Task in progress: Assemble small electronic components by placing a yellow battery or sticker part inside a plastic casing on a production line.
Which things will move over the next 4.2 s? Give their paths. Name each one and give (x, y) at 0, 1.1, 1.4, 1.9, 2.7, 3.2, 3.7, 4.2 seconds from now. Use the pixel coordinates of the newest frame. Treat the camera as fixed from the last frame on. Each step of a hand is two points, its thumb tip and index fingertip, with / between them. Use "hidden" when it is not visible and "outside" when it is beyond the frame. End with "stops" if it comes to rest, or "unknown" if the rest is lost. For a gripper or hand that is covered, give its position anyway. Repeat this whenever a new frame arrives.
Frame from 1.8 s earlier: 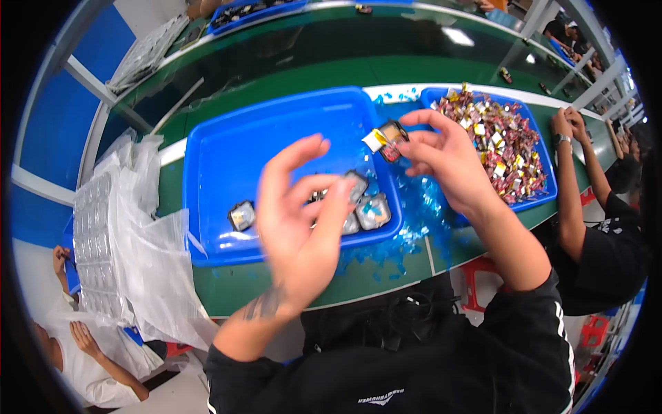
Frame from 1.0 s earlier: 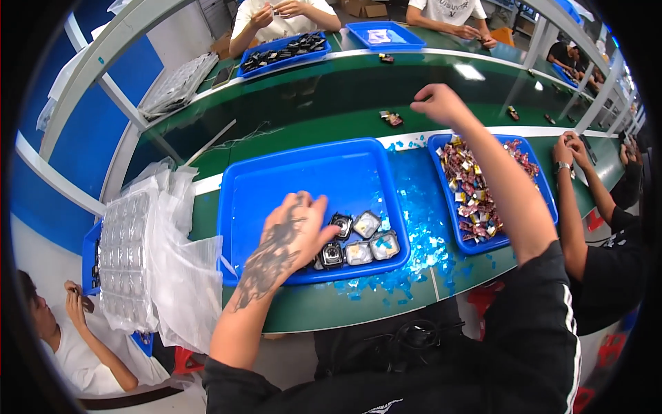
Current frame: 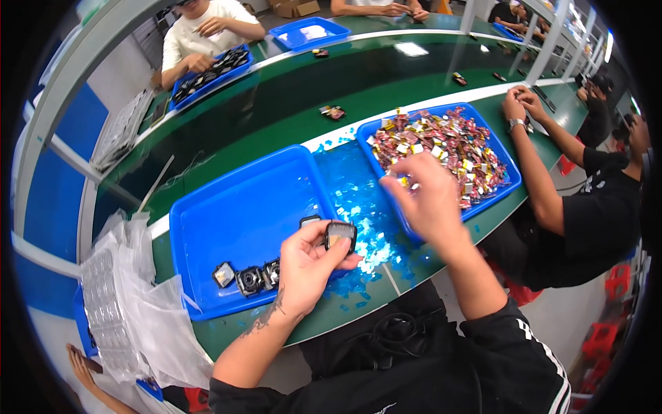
black plastic watch casing: (340, 237) (319, 224) (329, 240) (335, 241) (326, 238) (335, 239) (327, 238) (315, 234)
red circuit board with yellow battery: hidden (366, 250) (368, 247) (367, 238) (356, 229) (365, 236) (360, 242) (361, 241)
left hand: (346, 242)/(343, 220) (336, 231)/(347, 221) (362, 249)/(362, 241) (361, 251)/(362, 244) (355, 242)/(358, 237) (360, 248)/(362, 241) (354, 245)/(360, 240) (318, 239)/(309, 218)
right hand: (390, 179)/(398, 172) (380, 233)/(383, 225) (368, 230)/(373, 221) (370, 233)/(373, 227) (386, 214)/(386, 210) (366, 229)/(371, 226) (381, 219)/(364, 202) (380, 231)/(380, 224)

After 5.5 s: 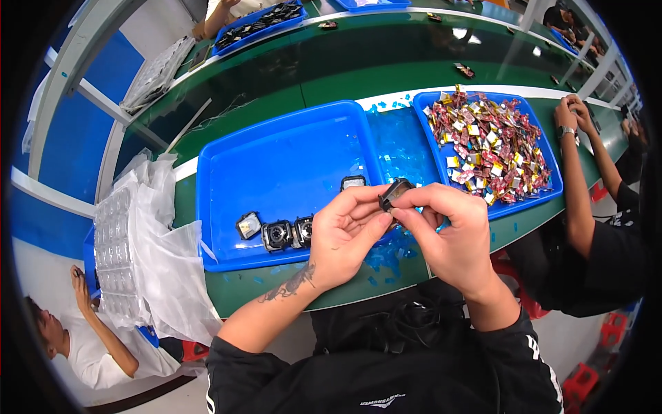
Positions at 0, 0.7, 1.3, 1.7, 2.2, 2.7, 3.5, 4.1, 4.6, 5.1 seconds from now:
black plastic watch casing: (395, 194) (400, 198) (398, 210) (400, 207) (401, 200) (397, 202) (381, 78) (419, 67) stops
red circuit board with yellow battery: (396, 215) (392, 232) (408, 227) (399, 223) (406, 215) (396, 210) (378, 74) (411, 65) stops
black plastic watch casing: (248, 226) (248, 226) (248, 226) (248, 226) (248, 226) (248, 226) (248, 226) (250, 223) (387, 157) (374, 200)
left hand: (386, 221)/(388, 188) (378, 219)/(383, 191) (383, 224)/(406, 208) (394, 232)/(399, 219) (400, 231)/(405, 203) (395, 220)/(382, 170) (430, 273)/(463, 283) (438, 309)/(459, 321) (390, 227)/(321, 181) (357, 199)/(369, 183)
right hand: (402, 212)/(404, 202) (396, 208)/(424, 195) (423, 220)/(421, 211) (425, 223)/(426, 217) (414, 221)/(432, 205) (405, 215)/(416, 184) (381, 84)/(393, 69) (271, 213)/(262, 196) (386, 170)/(398, 161) (533, 146)/(538, 136)

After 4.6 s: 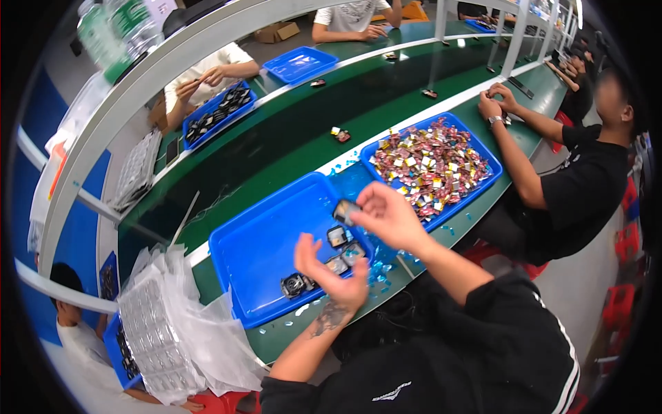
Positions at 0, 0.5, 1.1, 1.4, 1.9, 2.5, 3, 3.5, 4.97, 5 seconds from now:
black plastic watch casing: (346, 212) (348, 242) (352, 248) (343, 252) (354, 213) (337, 235) (340, 231) (345, 231) (343, 240) (344, 241)
red circuit board with yellow battery: hidden hidden hidden (449, 145) (392, 232) (356, 229) (362, 231) (349, 240) (362, 246) (363, 246)
left hand: (363, 256)/(310, 242) (336, 246)/(341, 232) (346, 255)/(330, 235) (341, 262)/(327, 240) (390, 240)/(383, 218) (369, 240)/(366, 235) (353, 241)/(349, 220) (357, 248)/(347, 223) (360, 257)/(360, 240) (361, 258)/(360, 241)
right hand: (350, 219)/(356, 209) (458, 152)/(459, 142) (450, 151)/(449, 147) (451, 149)/(453, 144) (409, 217)/(407, 208) (390, 215)/(386, 211) (384, 230)/(379, 223) (361, 238)/(358, 232) (378, 242)/(378, 238) (379, 242)/(379, 238)

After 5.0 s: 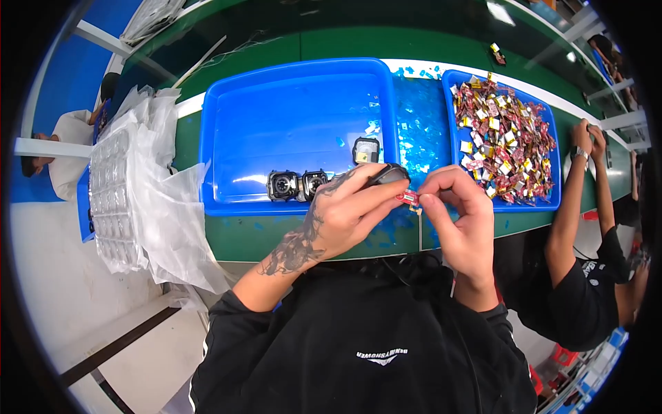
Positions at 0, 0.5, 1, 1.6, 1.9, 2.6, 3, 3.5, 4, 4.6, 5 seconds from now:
black plastic watch casing: (389, 177) (413, 186) (411, 197) (403, 69) (411, 51) (457, 46) stops
red circuit board with yellow battery: (411, 200) (423, 209) (422, 214) (409, 80) (414, 56) (461, 50) stops
black plastic watch casing: (314, 184) (314, 184) (314, 184) (314, 184) (314, 178) (366, 173) (377, 159) (403, 163) (388, 176) (373, 171) (388, 162)
red circuit board with yellow battery: hidden hidden hidden hidden hidden hidden (486, 164) (438, 196) (424, 198) (409, 188) (421, 168)
left hand: (390, 199)/(403, 182) (401, 207)/(413, 182) (402, 210)/(406, 175) (319, 182)/(317, 149) (317, 195)/(313, 178) (362, 173)/(362, 150) (375, 162)/(376, 142) (425, 204)/(427, 190) (409, 205)/(412, 196) (398, 195)/(400, 185) (387, 173)/(392, 139)
right hand: (424, 197)/(426, 191) (419, 204)/(434, 188) (423, 203)/(437, 191) (410, 75)/(413, 53) (414, 50)/(426, 33) (468, 168)/(474, 158) (491, 163)/(497, 159) (437, 202)/(447, 192) (431, 194)/(432, 193) (435, 153)/(431, 130) (425, 180)/(425, 164)

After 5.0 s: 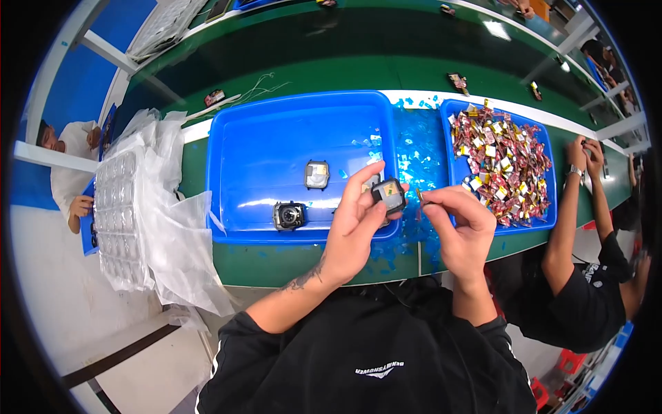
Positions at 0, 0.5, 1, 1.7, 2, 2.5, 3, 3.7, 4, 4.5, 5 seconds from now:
black plastic watch casing: (389, 195) (389, 192) (400, 200) (397, 207) (399, 213) (399, 203) (404, 211) (398, 221) (394, 228) (394, 235) (400, 236)
red circuit board with yellow battery: (420, 199) (399, 210) (401, 218) (404, 226) (405, 230) (407, 236) (411, 234) (403, 252) (409, 257) (407, 236) (415, 238)
left hand: (387, 204)/(393, 171) (381, 204)/(386, 177) (393, 221)/(398, 190) (388, 229)/(389, 193) (390, 236)/(393, 201) (385, 218)/(378, 184) (397, 230)/(413, 213) (402, 244)/(402, 228) (394, 246)/(400, 233) (401, 253)/(399, 247) (406, 254)/(404, 247)
right hand: (424, 209)/(423, 195) (409, 215)/(403, 201) (406, 212)/(407, 206) (403, 220)/(405, 218) (403, 223)/(413, 224) (417, 231)/(432, 205) (419, 231)/(422, 222) (424, 237)/(433, 218) (423, 240)/(434, 214) (424, 245)/(440, 214) (426, 246)/(437, 217)

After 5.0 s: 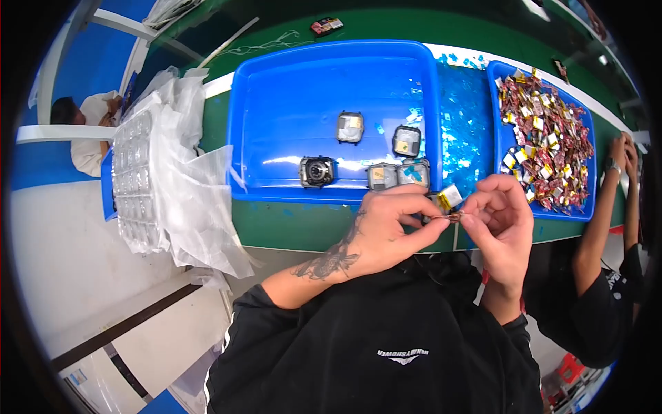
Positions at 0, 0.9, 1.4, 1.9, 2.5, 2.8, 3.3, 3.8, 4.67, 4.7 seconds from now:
black plastic watch casing: (434, 202) (437, 198) (405, 213) (376, 196) (356, 181) (346, 174) (315, 166) (301, 177) (368, 214) (368, 213)
red circuit board with yellow battery: (451, 206) (445, 197) (410, 213) (375, 194) (355, 181) (346, 173) (314, 165) (302, 176) (367, 213) (367, 213)
blue tray of watch casings: (333, 119) (333, 119) (333, 119) (333, 119) (333, 119) (333, 119) (333, 119) (317, 108) (350, 119) (350, 119)
left hand: (440, 223)/(437, 215) (432, 221)/(435, 181) (406, 233)/(403, 193) (381, 209)/(371, 172) (361, 193)/(347, 162) (350, 187)/(332, 157) (323, 175)/(303, 149) (310, 185)/(288, 160) (371, 223)/(360, 193) (372, 223)/(362, 193)
right hand: (462, 217)/(477, 184) (447, 210)/(468, 183) (423, 222)/(439, 191) (481, 228)/(495, 216) (514, 215)/(523, 212) (516, 211)/(528, 208) (471, 210)/(471, 190) (366, 221)/(371, 175) (507, 153)/(517, 114) (523, 130)/(534, 92)

